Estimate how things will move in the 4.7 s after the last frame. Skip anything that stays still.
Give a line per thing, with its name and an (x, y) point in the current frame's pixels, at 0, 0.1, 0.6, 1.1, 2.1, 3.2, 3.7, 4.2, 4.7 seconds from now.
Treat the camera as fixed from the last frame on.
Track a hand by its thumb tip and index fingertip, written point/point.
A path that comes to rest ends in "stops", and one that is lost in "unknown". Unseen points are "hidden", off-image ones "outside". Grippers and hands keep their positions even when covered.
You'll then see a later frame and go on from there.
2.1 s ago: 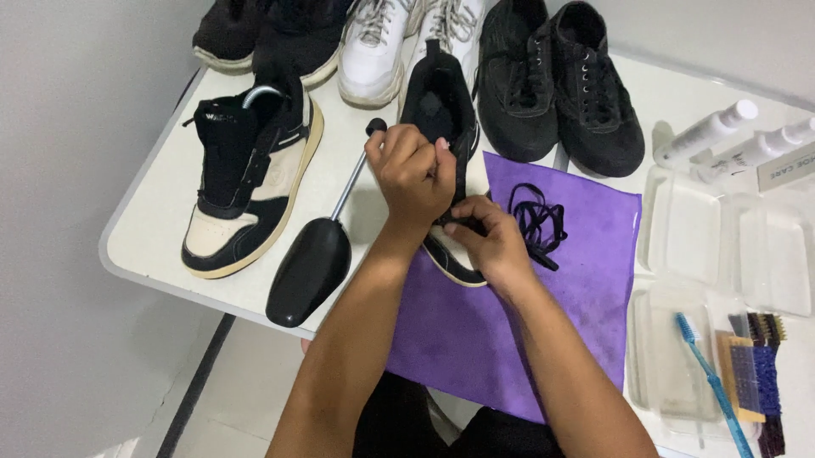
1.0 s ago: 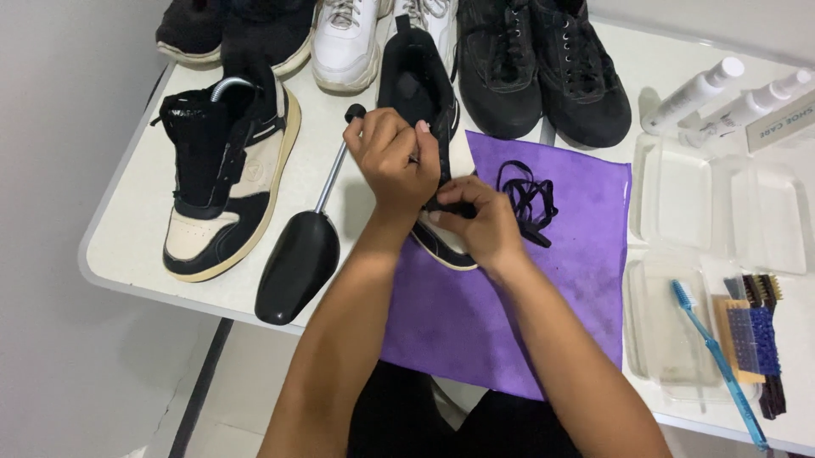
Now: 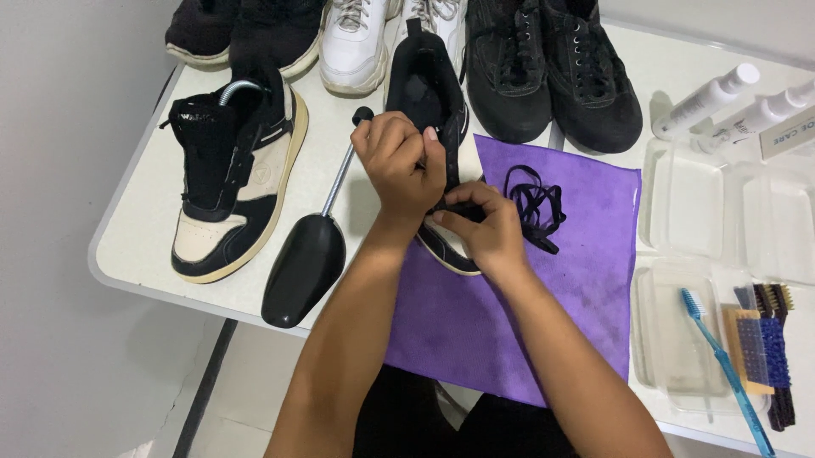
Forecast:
black and cream sneaker: (446, 155) (446, 155) (445, 157) (448, 158) (442, 155) (452, 145) (498, 126) stops
left hand: (425, 126)/(426, 170) (425, 127)/(426, 171) (425, 128)/(426, 172) (434, 127)/(431, 168) (429, 177)/(429, 174) (464, 175)/(444, 180) (501, 153)/(491, 154) (496, 156)/(500, 149) (487, 162)/(497, 160)
right hand: (434, 216)/(445, 203) (433, 216)/(444, 203) (433, 218)/(442, 209) (432, 218)/(441, 211) (446, 213)/(438, 208) (474, 190)/(466, 189) (516, 174)/(506, 171) (509, 171)/(502, 174) (485, 182)/(496, 175)

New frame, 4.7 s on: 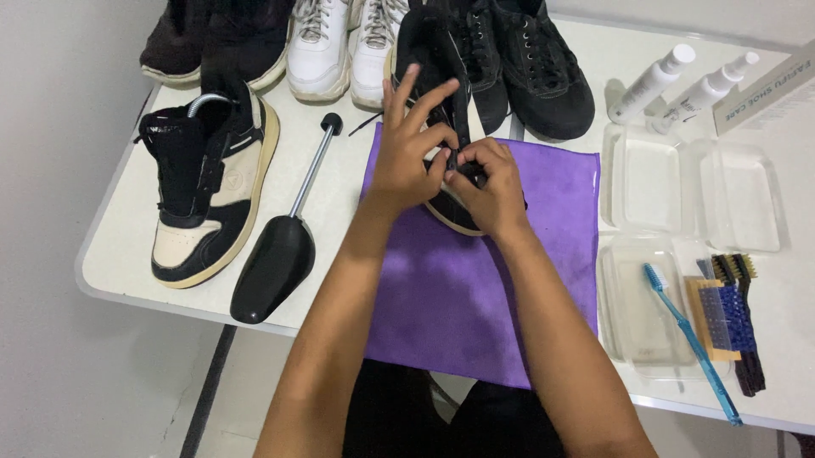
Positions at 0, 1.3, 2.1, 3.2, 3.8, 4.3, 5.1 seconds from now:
right hand: (448, 174)/(456, 167) (461, 170)/(455, 169) (469, 169)/(459, 163) (451, 192)/(446, 175) (449, 197)/(452, 177) (449, 195)/(454, 173) (445, 198)/(444, 180)

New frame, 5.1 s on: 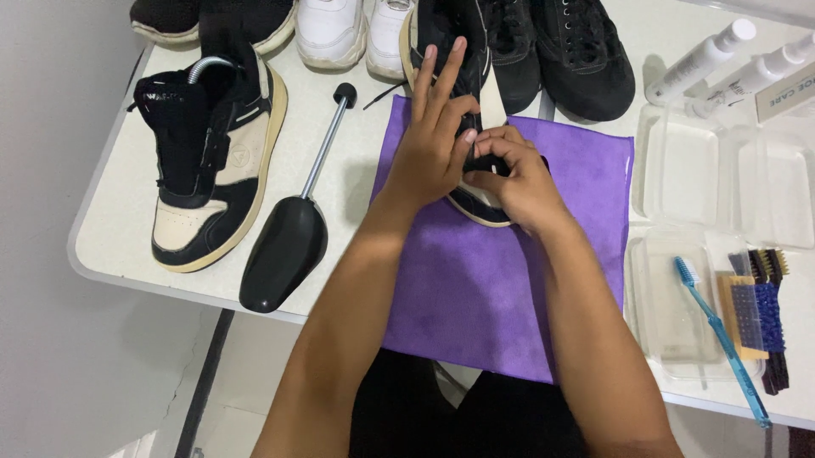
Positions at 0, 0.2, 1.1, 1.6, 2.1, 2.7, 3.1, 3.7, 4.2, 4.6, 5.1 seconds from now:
black and cream sneaker: (466, 99) (466, 98) (482, 90) (470, 97) (471, 101) stops
left hand: (472, 128)/(479, 119) (472, 126)/(475, 123) (490, 141)/(486, 137) (471, 150)/(474, 141) (469, 142)/(469, 151) (491, 118)/(464, 145) (457, 145)/(459, 146) (459, 150)/(453, 153) (459, 132)/(453, 150) (479, 125)/(457, 147) (453, 152)/(450, 153)
right hand: (464, 179)/(465, 159) (461, 180)/(470, 165) (482, 152)/(487, 141) (472, 164)/(476, 150) (474, 165)/(478, 150) (474, 170)/(470, 154) (475, 175)/(476, 147) (471, 176)/(472, 149) (471, 177)/(464, 152) (469, 176)/(468, 153) (470, 176)/(472, 148)

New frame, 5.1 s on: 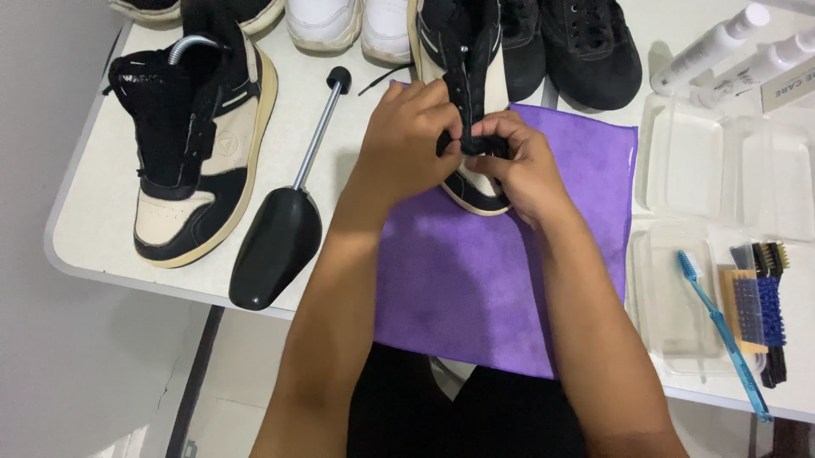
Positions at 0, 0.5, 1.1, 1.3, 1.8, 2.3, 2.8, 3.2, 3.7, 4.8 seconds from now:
right hand: (468, 164)/(470, 135) (463, 165)/(468, 138) (465, 152)/(491, 96) (463, 153)/(487, 95) (464, 151)/(489, 93) (458, 151)/(484, 93) (456, 152)/(480, 97) (459, 153)/(478, 100) (460, 152)/(481, 98) (457, 160)/(468, 109)

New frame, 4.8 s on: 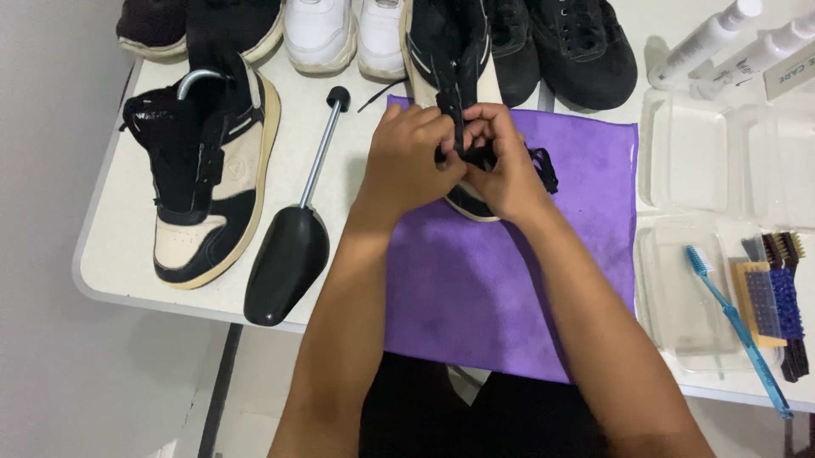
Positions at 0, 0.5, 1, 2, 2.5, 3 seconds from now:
left hand: (450, 152)/(443, 155) (454, 148)/(443, 157) (449, 153)/(445, 128) (450, 144)/(409, 59) (449, 150)/(474, 137) (444, 153)/(451, 143)
right hand: (456, 165)/(462, 115) (456, 165)/(475, 123) (450, 167)/(471, 136) (477, 148)/(494, 111) (492, 153)/(482, 139) (469, 155)/(467, 142)

